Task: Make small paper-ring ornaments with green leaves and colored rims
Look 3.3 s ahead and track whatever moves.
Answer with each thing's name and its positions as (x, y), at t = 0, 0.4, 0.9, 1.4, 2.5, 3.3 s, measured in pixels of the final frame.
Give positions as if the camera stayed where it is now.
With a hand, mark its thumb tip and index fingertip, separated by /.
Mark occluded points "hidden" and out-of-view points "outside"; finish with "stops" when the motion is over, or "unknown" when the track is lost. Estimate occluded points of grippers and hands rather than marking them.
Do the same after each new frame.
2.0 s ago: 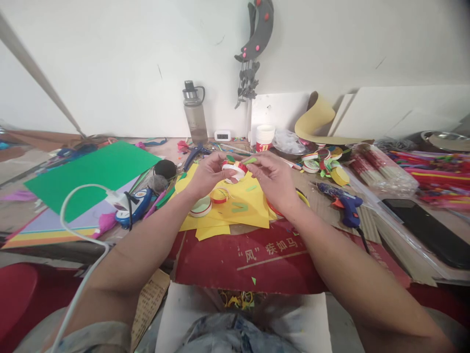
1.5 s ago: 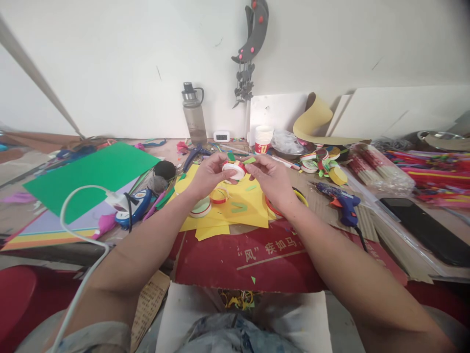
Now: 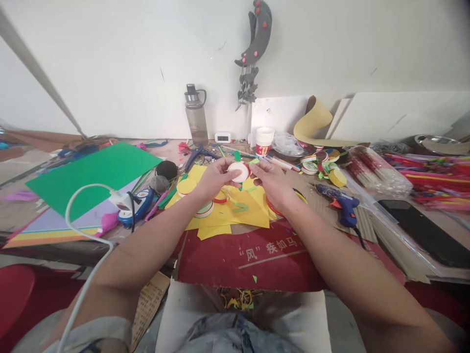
white paper-ring ornament with red rim and green leaves: (238, 173) (238, 172) (238, 172) (230, 166) (233, 169) (241, 171)
blue hot glue gun: (343, 203) (343, 203) (343, 203) (343, 203) (343, 203) (333, 199)
small light green paper leaf: (254, 162) (254, 162) (253, 161) (245, 159) hidden hidden
left hand: (245, 172)/(237, 167) (244, 172)/(237, 167) (245, 172)/(238, 167) (239, 166)/(230, 163) (234, 172)/(234, 165) (231, 173)/(239, 174)
right hand: (245, 162)/(249, 174) (247, 162)/(251, 171) (245, 162)/(250, 173) (252, 161)/(254, 167) (276, 171)/(273, 169) (325, 199)/(336, 188)

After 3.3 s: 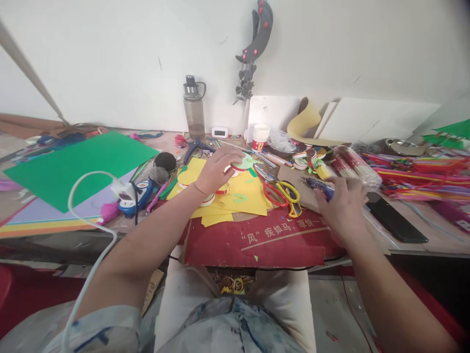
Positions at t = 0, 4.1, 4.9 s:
white paper-ring ornament with red rim and green leaves: (243, 163) (229, 152) (231, 155)
blue hot glue gun: (322, 187) (279, 154) (271, 160)
left hand: (233, 164)/(241, 166) (219, 155)/(225, 154) (219, 160)/(229, 159)
right hand: (314, 189)/(323, 180) (269, 168)/(274, 147) (264, 173)/(266, 159)

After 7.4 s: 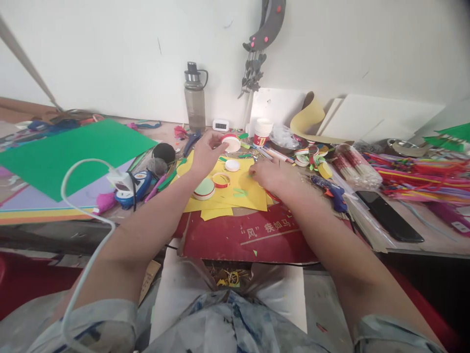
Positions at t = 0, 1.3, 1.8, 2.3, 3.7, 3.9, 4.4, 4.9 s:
white paper-ring ornament with red rim and green leaves: (231, 144) (243, 160) (243, 161) (243, 162) (246, 160) (247, 162) stops
small light green paper leaf: hidden (262, 155) (253, 157) (252, 158) hidden hidden hidden hidden
left hand: (229, 144)/(222, 141) (240, 160)/(240, 158) (241, 161)/(240, 160) (239, 161)/(241, 160) (248, 159)/(240, 156) stops
right hand: (258, 176)/(252, 177) (263, 156)/(264, 157) (256, 163)/(261, 164) (254, 162)/(258, 164) (275, 139)/(252, 153) stops

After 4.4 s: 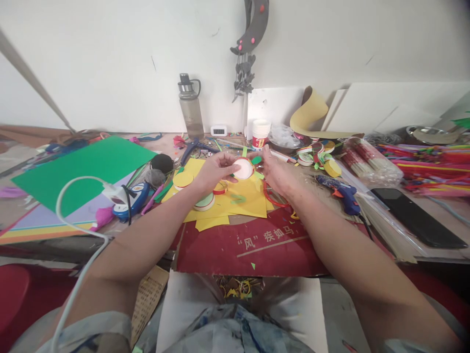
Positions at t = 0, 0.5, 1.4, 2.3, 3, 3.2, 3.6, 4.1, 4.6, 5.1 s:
white paper-ring ornament with red rim and green leaves: (243, 169) (243, 169) (239, 159) (241, 160) (241, 160) (242, 161) (232, 148) stops
left hand: (243, 168)/(235, 164) (244, 168)/(235, 164) (242, 158)/(229, 161) (240, 157)/(232, 161) (242, 160)/(237, 164) (242, 160)/(236, 165) (230, 147)/(228, 157) (227, 145)/(226, 156) stops
right hand: (266, 141)/(246, 160) (264, 142)/(248, 157) (241, 164)/(250, 159) (242, 165)/(251, 160) (242, 164)/(253, 159) (243, 163)/(253, 158) (245, 159)/(252, 158) (245, 167)/(251, 173) (248, 167)/(248, 173) (238, 171)/(248, 175)

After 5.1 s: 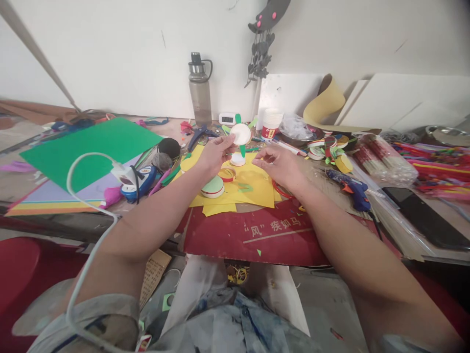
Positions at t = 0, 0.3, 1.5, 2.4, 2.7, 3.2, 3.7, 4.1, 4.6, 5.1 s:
white paper-ring ornament with red rim and green leaves: (240, 134) (242, 134) (249, 152) (250, 156) (241, 149) (238, 153) stops
small light green paper leaf: (245, 187) (245, 187) (245, 187) (245, 187) (245, 187) (243, 186) (246, 183) (247, 177) hidden hidden
left hand: (239, 132)/(233, 142) (241, 132)/(235, 142) (248, 150)/(241, 158) (246, 158)/(242, 163) (241, 152)/(234, 157) (237, 153)/(232, 160) (236, 149)/(228, 162) (229, 142)/(223, 154) (248, 169)/(247, 170) (245, 191)/(248, 191)
right hand: (248, 158)/(257, 164) (252, 156)/(255, 156) (246, 192)/(246, 188) (248, 191)/(246, 193) (248, 191)/(246, 192) (248, 191)/(245, 192) (249, 186)/(248, 188) (250, 181)/(249, 182) (278, 155)/(274, 157) (268, 160)/(265, 163)

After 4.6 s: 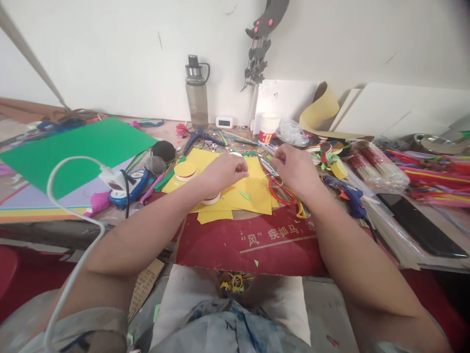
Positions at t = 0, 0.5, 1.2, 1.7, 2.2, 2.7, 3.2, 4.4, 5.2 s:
small light green paper leaf: (245, 195) (245, 195) (247, 196) (245, 195) (244, 194) (246, 171) (249, 170) (251, 169) (252, 164)
left hand: (246, 174)/(244, 175) (242, 197)/(245, 197) (242, 198)/(243, 197) (243, 195)/(241, 195) (238, 195)/(241, 196) (244, 175)/(246, 178) (246, 170)/(246, 169) (255, 173)/(251, 170) (251, 170)/(251, 172)
right hand: (276, 161)/(271, 163) (266, 166)/(262, 169) (264, 165)/(260, 167) (262, 166)/(260, 169) (262, 167)/(260, 170) (265, 156)/(265, 159) (255, 168)/(256, 163) (256, 169)/(251, 156) (252, 160)/(257, 164)

